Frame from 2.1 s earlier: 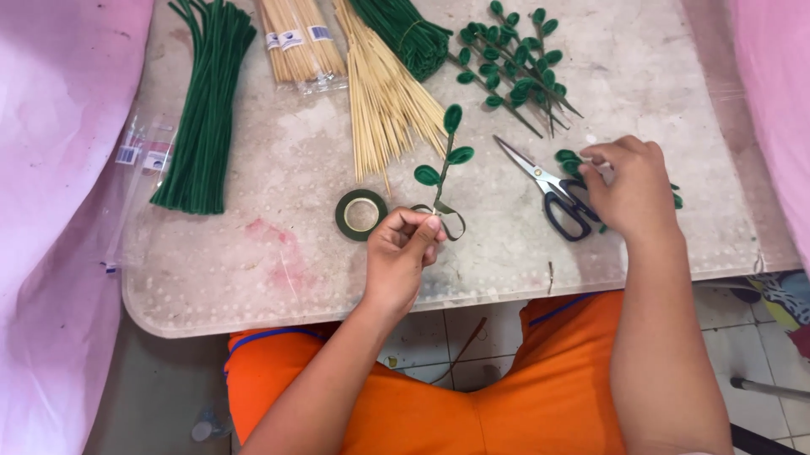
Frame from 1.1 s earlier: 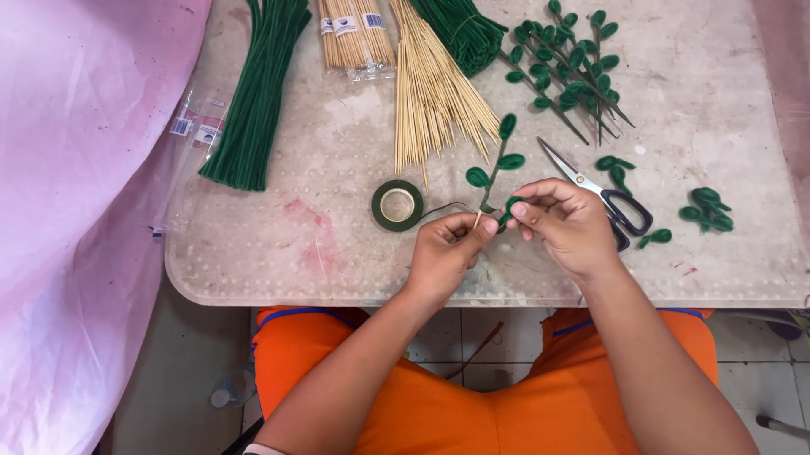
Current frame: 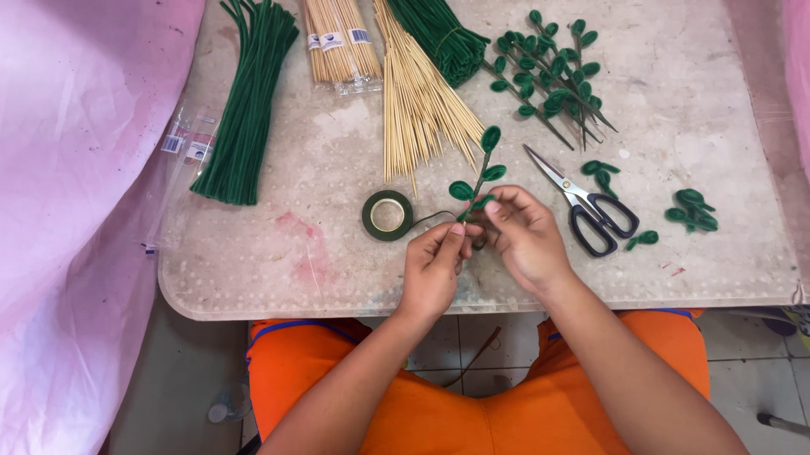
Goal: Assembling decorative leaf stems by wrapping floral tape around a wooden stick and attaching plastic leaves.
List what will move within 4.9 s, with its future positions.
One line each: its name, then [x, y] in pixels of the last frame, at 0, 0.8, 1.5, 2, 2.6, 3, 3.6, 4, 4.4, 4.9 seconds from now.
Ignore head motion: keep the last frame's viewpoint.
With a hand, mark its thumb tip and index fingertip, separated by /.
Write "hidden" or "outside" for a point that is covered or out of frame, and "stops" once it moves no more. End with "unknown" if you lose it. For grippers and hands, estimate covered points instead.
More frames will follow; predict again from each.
wooden stick stem with green leaves: [480, 185] [490, 190] [483, 189] [475, 187] [476, 188] [480, 190] [493, 204] [499, 184] [487, 182] [489, 187]
green pipe-cleaner leaf: [485, 202] [492, 215] [484, 211] [482, 213] [476, 214] [479, 220] [487, 240] [484, 217] [474, 210] [475, 216]
left hand: [459, 226]/[479, 228] [465, 229]/[466, 230] [467, 228]/[470, 213] [464, 225]/[473, 225] [455, 224]/[470, 236] [460, 229]/[474, 248] [466, 250]/[477, 270] [473, 238]/[478, 230] [465, 228]/[474, 223] [469, 232]/[474, 234]
right hand: [488, 202]/[487, 198] [493, 214]/[490, 218] [488, 211]/[482, 214] [485, 211]/[481, 214] [469, 222]/[468, 222] [467, 223]/[461, 231] [468, 240]/[466, 245] [480, 222]/[467, 224] [472, 218]/[459, 219] [480, 220]/[467, 218]

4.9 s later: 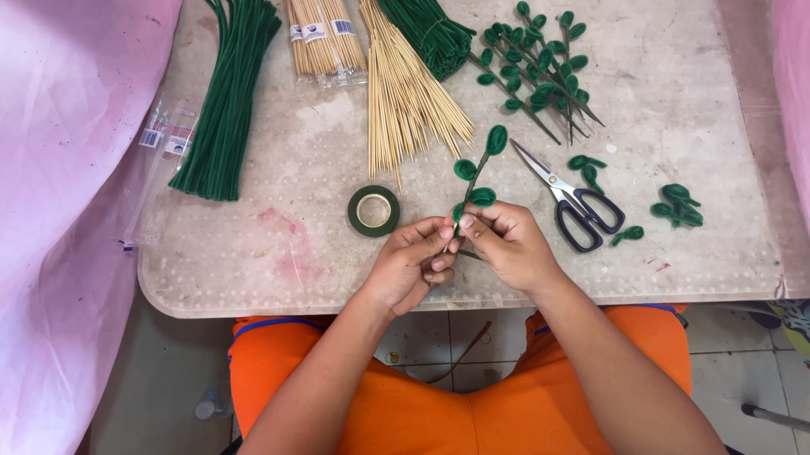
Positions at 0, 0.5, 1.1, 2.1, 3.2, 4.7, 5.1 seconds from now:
wooden stick stem with green leaves: [472, 183] [484, 182] [479, 195] [457, 185] [481, 184] [453, 182] [482, 179]
green pipe-cleaner leaf: [458, 212] [465, 212] [455, 214] [443, 205] [479, 208] [460, 195] [477, 200]
left hand: [452, 228]/[456, 230] [465, 234]/[456, 230] [442, 227]/[443, 232] [436, 226]/[449, 233] [454, 240]/[458, 246] [438, 223]/[449, 245] [454, 234]/[460, 242]
right hand: [463, 216]/[449, 214] [465, 214]/[452, 211] [455, 217]/[442, 212] [455, 222]/[444, 219] [446, 225]/[455, 231] [440, 229]/[429, 218] [448, 227]/[442, 213]

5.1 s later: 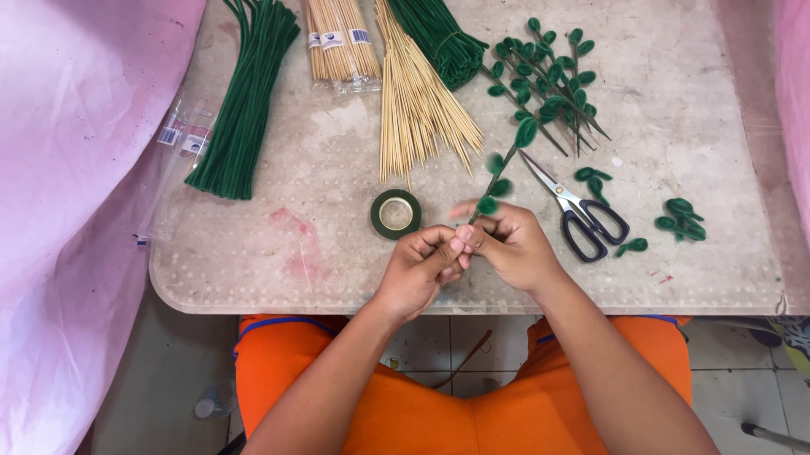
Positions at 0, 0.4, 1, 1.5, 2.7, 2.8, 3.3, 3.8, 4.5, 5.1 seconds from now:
wooden stick stem with green leaves: [491, 186] [494, 188] [499, 198] [444, 251] [449, 242] [449, 243] [516, 190] [500, 189] [485, 182] [496, 182]
green pipe-cleaner leaf: [486, 206] [496, 202] [502, 214] [461, 269] [469, 254] [469, 255] [527, 204] [504, 209] [468, 183] [493, 199]
left hand: [463, 238]/[468, 247] [468, 239]/[474, 253] [464, 251]/[463, 219] [468, 281]/[469, 279] [472, 263]/[466, 249] [473, 262]/[468, 252] [476, 273]/[466, 261] [463, 242]/[471, 241] [460, 236]/[476, 244] [472, 244]/[488, 243]
right hand: [456, 231]/[451, 218] [460, 231]/[466, 237] [474, 243]/[465, 255] [450, 287]/[449, 303] [458, 283]/[438, 233] [456, 281]/[443, 243] [501, 225]/[486, 231] [476, 230]/[465, 226] stops

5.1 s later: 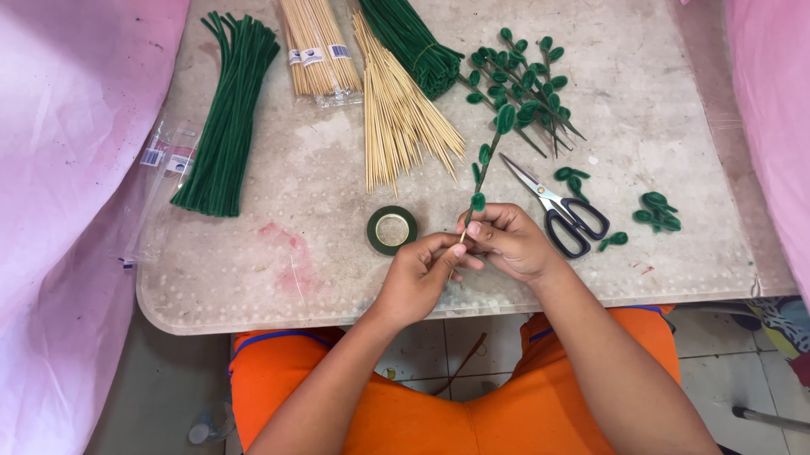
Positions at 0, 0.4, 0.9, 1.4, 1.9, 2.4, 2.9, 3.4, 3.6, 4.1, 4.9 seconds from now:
wooden stick stem with green leaves: [480, 185] [478, 181] [465, 184] [441, 172] [448, 173] [461, 177] [463, 176] [461, 179] [466, 181] [467, 185] [408, 150]
green pipe-cleaner leaf: [478, 201] [460, 193] [477, 196] [452, 185] [458, 185] [472, 188] [474, 186] [472, 187] [475, 191] [476, 194] [417, 159]
green pipe-cleaner leaf: [564, 173] [564, 173] [564, 173] [562, 167] [560, 162] [504, 185] [473, 210] [461, 217] [459, 218] [456, 219] [404, 190]
left hand: [461, 246]/[476, 244] [460, 246]/[466, 251] [467, 249]/[466, 248] [444, 236]/[447, 237] [449, 235]/[452, 237] [453, 241]/[455, 244] [455, 241]/[457, 244] [459, 247]/[460, 243] [459, 250]/[457, 248] [463, 248]/[469, 245] [403, 207]/[417, 222]
right hand: [463, 229]/[450, 228] [462, 223]/[453, 224] [456, 231]/[458, 224] [523, 191]/[515, 177] [573, 158]/[567, 156] [502, 196]/[501, 174] [475, 214]/[479, 198] [463, 214]/[470, 205] [461, 215]/[468, 207] [458, 215]/[465, 207] [433, 250]/[430, 254]

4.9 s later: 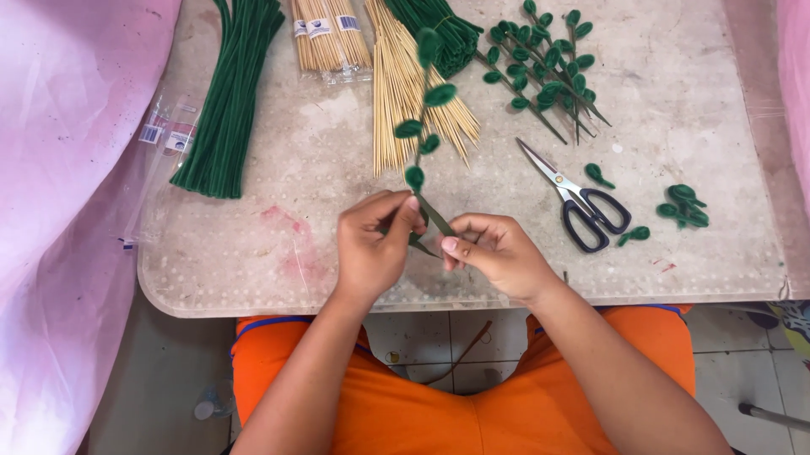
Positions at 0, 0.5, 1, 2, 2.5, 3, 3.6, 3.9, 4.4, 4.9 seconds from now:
wooden stick stem with green leaves: [420, 134] [408, 126] [424, 131] [397, 127] [459, 156] [463, 159] [460, 162] [471, 163] [493, 173] [484, 173]
green pipe-cleaner leaf: [429, 144] [414, 135] [421, 139] [404, 135] [470, 170] [475, 175] [467, 182] [478, 183] [482, 199] [489, 191]
green pipe-cleaner leaf: [414, 177] [400, 166] [404, 166] [387, 170] [443, 199] [448, 203] [437, 201] [446, 204] [454, 213] [464, 213]
roll of green floral tape: [411, 225] [403, 216] [394, 206] stops
left hand: [412, 195]/[427, 212] [399, 188]/[411, 188] [392, 185]/[407, 184] [383, 191]/[397, 194] [444, 220]/[458, 224] [448, 226]/[463, 237] [445, 225]/[458, 253] [440, 229]/[460, 255] [446, 236]/[453, 262] [453, 229]/[470, 252]
right hand: [443, 242]/[439, 245] [465, 242]/[461, 240] [541, 229]/[511, 240] [625, 210]/[623, 205] [451, 221]/[453, 220] [456, 213]/[450, 212] [439, 216]/[437, 215] [456, 212]/[454, 215] [465, 225]/[465, 228] [453, 227]/[452, 230]

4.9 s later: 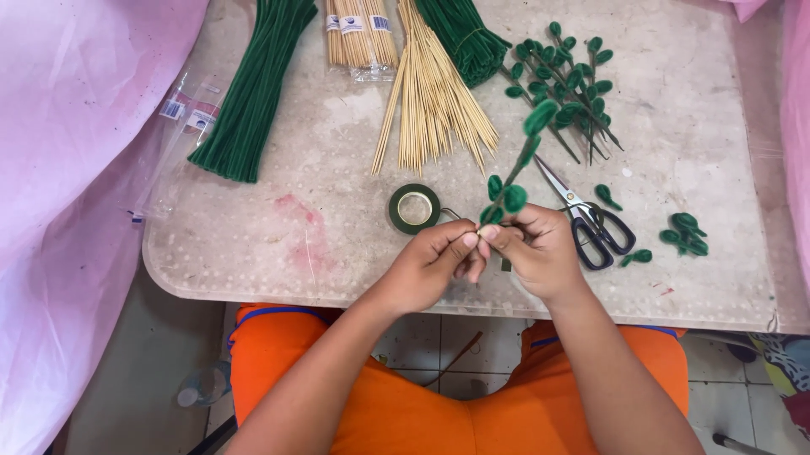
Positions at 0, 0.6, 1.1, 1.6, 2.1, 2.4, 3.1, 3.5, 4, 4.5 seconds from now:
wooden stick stem with green leaves: [510, 181] [479, 166] [507, 159] [517, 164] [509, 160] [525, 161] [500, 168] [527, 164] [513, 161] [519, 158]
green pipe-cleaner leaf: [514, 198] [490, 176] [492, 182] [491, 176] [505, 176] [506, 185] [487, 168] [507, 170] [511, 169] [501, 170]
green pipe-cleaner leaf: [491, 216] [474, 200] [481, 202] [484, 202] [488, 195] [492, 205] [487, 193] [498, 193] [494, 191] [484, 186]
left hand: [474, 232]/[489, 256] [464, 223]/[478, 228] [475, 231]/[486, 236] [476, 232]/[484, 238] [476, 228]/[488, 227] [481, 239]/[493, 235] [480, 236]/[497, 246] [479, 233]/[491, 237] [471, 224]/[470, 217] [469, 221]/[462, 213]
right hand: [474, 230]/[473, 233] [468, 215]/[462, 215] [478, 220]/[469, 224] [474, 221]/[464, 228] [487, 214]/[486, 221] [484, 229]/[470, 230] [488, 225]/[473, 221] [482, 219]/[485, 221] [495, 210]/[490, 210] [491, 214]/[493, 211]

